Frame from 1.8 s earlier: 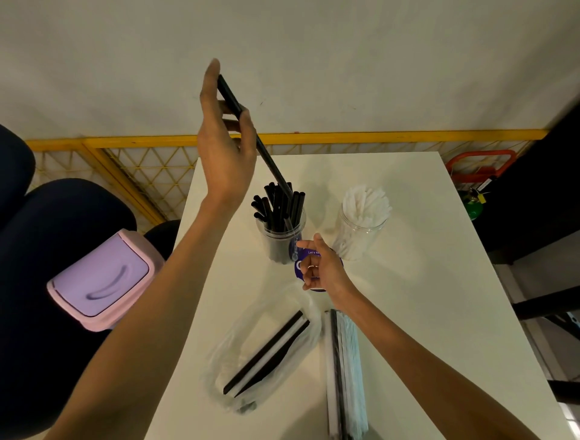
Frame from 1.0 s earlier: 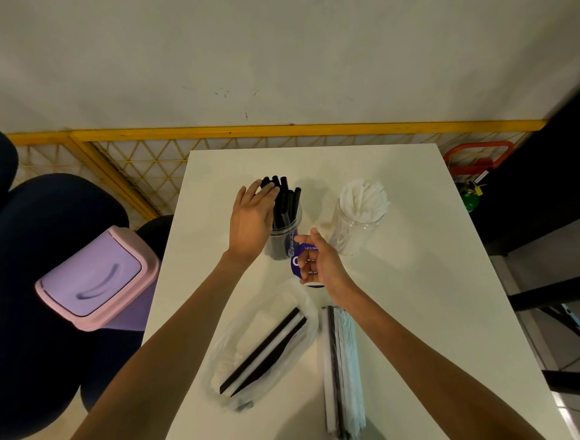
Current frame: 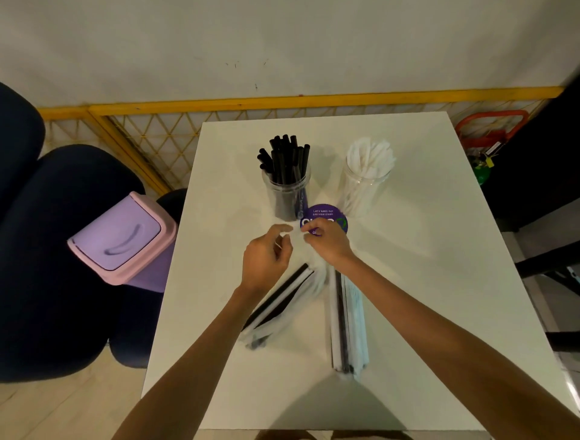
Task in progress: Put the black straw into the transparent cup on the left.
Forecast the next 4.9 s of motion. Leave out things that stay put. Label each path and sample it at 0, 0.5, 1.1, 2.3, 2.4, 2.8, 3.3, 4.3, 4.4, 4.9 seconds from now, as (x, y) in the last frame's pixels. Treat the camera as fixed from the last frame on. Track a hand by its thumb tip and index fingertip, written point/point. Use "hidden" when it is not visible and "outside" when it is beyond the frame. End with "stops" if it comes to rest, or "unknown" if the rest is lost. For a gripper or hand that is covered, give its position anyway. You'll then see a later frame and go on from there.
clear plastic bag: (281, 292) (262, 290) (250, 280) (258, 287) (259, 286) (279, 289) (279, 300) stops
bunch of black and white straws: (279, 299) (279, 299) (264, 281) (261, 283) (261, 283) (263, 278) (285, 227) (369, 222) (373, 221) (406, 204)
left hand: (288, 235)/(290, 228) (265, 274)/(266, 256) (279, 273)/(275, 262) (280, 272)/(272, 265) (281, 268)/(273, 264) (284, 246)/(278, 251) (286, 182)/(292, 195) (351, 173)/(350, 194) (357, 174)/(349, 194) (383, 164)/(377, 171)
right hand: (304, 234)/(299, 230) (297, 251)/(291, 234) (279, 252)/(275, 241) (306, 245)/(303, 250) (308, 247)/(306, 251) (312, 248)/(311, 255) (274, 220)/(267, 242) (354, 210)/(340, 223) (357, 211)/(344, 223) (384, 198)/(380, 209)

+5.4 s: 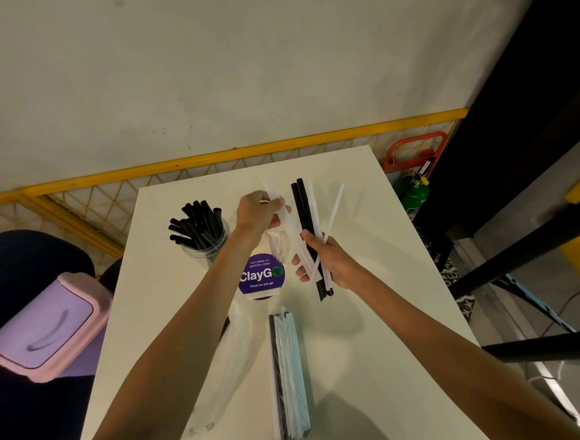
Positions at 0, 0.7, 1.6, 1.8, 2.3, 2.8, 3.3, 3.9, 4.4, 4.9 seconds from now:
bunch of black and white straws: (314, 240) (325, 235) (318, 237) (303, 239) (266, 254) (247, 255) (249, 253) (251, 246) (275, 244) hidden
white wrapped straw: (292, 234) (266, 182) hidden hidden hidden hidden hidden hidden hidden hidden
black straw: hidden hidden hidden hidden (230, 237) (166, 206) hidden hidden hidden hidden
left hand: (280, 198)/(280, 200) (264, 166)/(242, 134) (284, 203)/(279, 189) (275, 197)/(274, 186) (205, 200)/(199, 200) (142, 175)/(112, 147) (193, 224)/(192, 210) (231, 200)/(223, 193) (272, 210)/(261, 228) (266, 202)/(268, 201)
right hand: (301, 232)/(292, 246) (313, 221)/(309, 236) (308, 227)/(299, 239) (293, 229)/(285, 242) (247, 247)/(242, 267) (235, 242)/(236, 267) (249, 234)/(238, 265) (253, 231)/(243, 261) (273, 230)/(265, 257) (285, 231)/(275, 249)

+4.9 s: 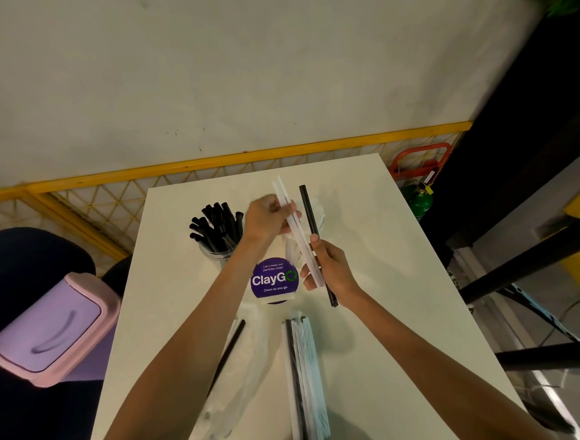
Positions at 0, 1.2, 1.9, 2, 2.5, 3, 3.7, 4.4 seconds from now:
black straw: (318, 246) (340, 233) (308, 234) (296, 237) (197, 201) (193, 213) hidden hidden
left hand: (292, 205)/(293, 205) (304, 204)/(303, 183) (299, 194)/(286, 178) (287, 198)/(274, 178) (177, 172)/(140, 138) (189, 193)/(168, 163) (217, 230)/(218, 223) (212, 292)/(215, 281)
right hand: (311, 235)/(301, 253) (336, 221)/(322, 235) (304, 224)/(292, 242) (291, 227)/(281, 245) (254, 237)/(235, 258) (254, 240)/(236, 257) (253, 234)/(237, 253) (242, 285)/(237, 286)

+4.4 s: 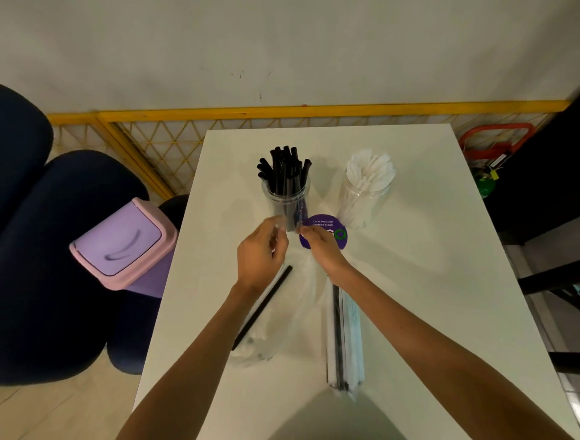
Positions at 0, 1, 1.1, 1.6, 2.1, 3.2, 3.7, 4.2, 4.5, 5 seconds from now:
bunch of black and white straws: (261, 308) (256, 294) (257, 295) (267, 284) (288, 220) (389, 211) (420, 193) (419, 190) (413, 191) (407, 190)
white wrapped straw: hidden hidden hidden hidden hidden (368, 196) (369, 117) (377, 140) hidden hidden
left hand: (281, 227)/(282, 218) (263, 290)/(262, 278) (265, 289)/(263, 279) (286, 272)/(275, 267) (290, 173)/(304, 195) (360, 163)/(366, 170) (358, 80)/(341, 54) (379, 115)/(380, 89) (374, 157)/(379, 143) (389, 161)/(375, 152)
right hand: (303, 228)/(296, 230) (293, 248)/(297, 258) (293, 247)/(298, 257) (300, 239)/(295, 251) (304, 201)/(284, 224) (376, 209)/(366, 224) (407, 189)/(391, 202) (406, 188)/(391, 200) (411, 185)/(386, 199) (406, 183)/(378, 197)

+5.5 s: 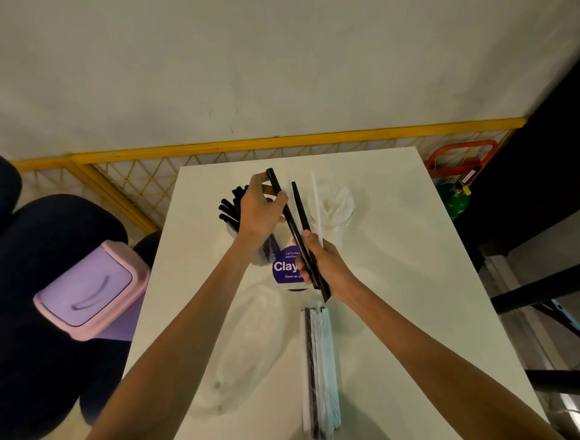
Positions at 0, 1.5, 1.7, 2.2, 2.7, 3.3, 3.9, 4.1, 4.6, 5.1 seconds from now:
bunch of black and white straws: (313, 240) (273, 240) (269, 240) (263, 238) hidden hidden hidden hidden hidden hidden
black straw: hidden hidden hidden hidden (187, 135) (232, 205) hidden hidden hidden hidden
white wrapped straws: hidden hidden hidden hidden (286, 242) (285, 237) (278, 235) (279, 236) (296, 235) (316, 190)
left hand: (281, 191)/(270, 177) (235, 217)/(238, 204) (231, 193)/(233, 184) (240, 182)/(241, 187) (132, 84)/(131, 78) (225, 181)/(217, 167) (239, 218)/(242, 205) (248, 202)/(248, 191) (282, 203)/(287, 203) (302, 163)/(294, 153)
right hand: (302, 229)/(293, 247) (268, 229)/(251, 237) (262, 230)/(247, 237) (255, 244)/(249, 257) (286, 235)/(275, 258) (286, 235)/(278, 247) (281, 235)/(271, 247) (281, 236)/(271, 247) (298, 238)/(284, 248) (355, 228)/(329, 240)

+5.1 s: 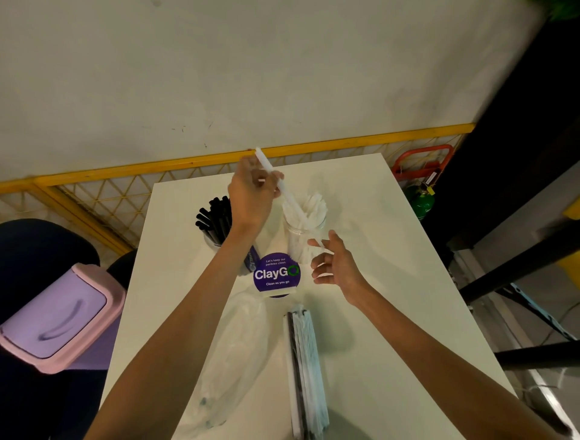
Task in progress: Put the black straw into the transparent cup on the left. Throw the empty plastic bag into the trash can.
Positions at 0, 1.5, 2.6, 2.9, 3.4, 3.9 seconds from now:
clear plastic bag: (227, 365) (227, 365) (234, 348) (239, 345) (238, 359) (238, 326)
left hand: (273, 171)/(264, 163) (333, 208)/(311, 191) (197, 312)/(198, 301) (234, 358)/(195, 321) (219, 377)/(209, 340) (183, 330)/(197, 314)
right hand: (327, 230)/(304, 243) (345, 223)/(329, 230) (258, 297)/(263, 290) (255, 307)/(263, 304) (230, 317)/(239, 314) (202, 303)/(220, 306)

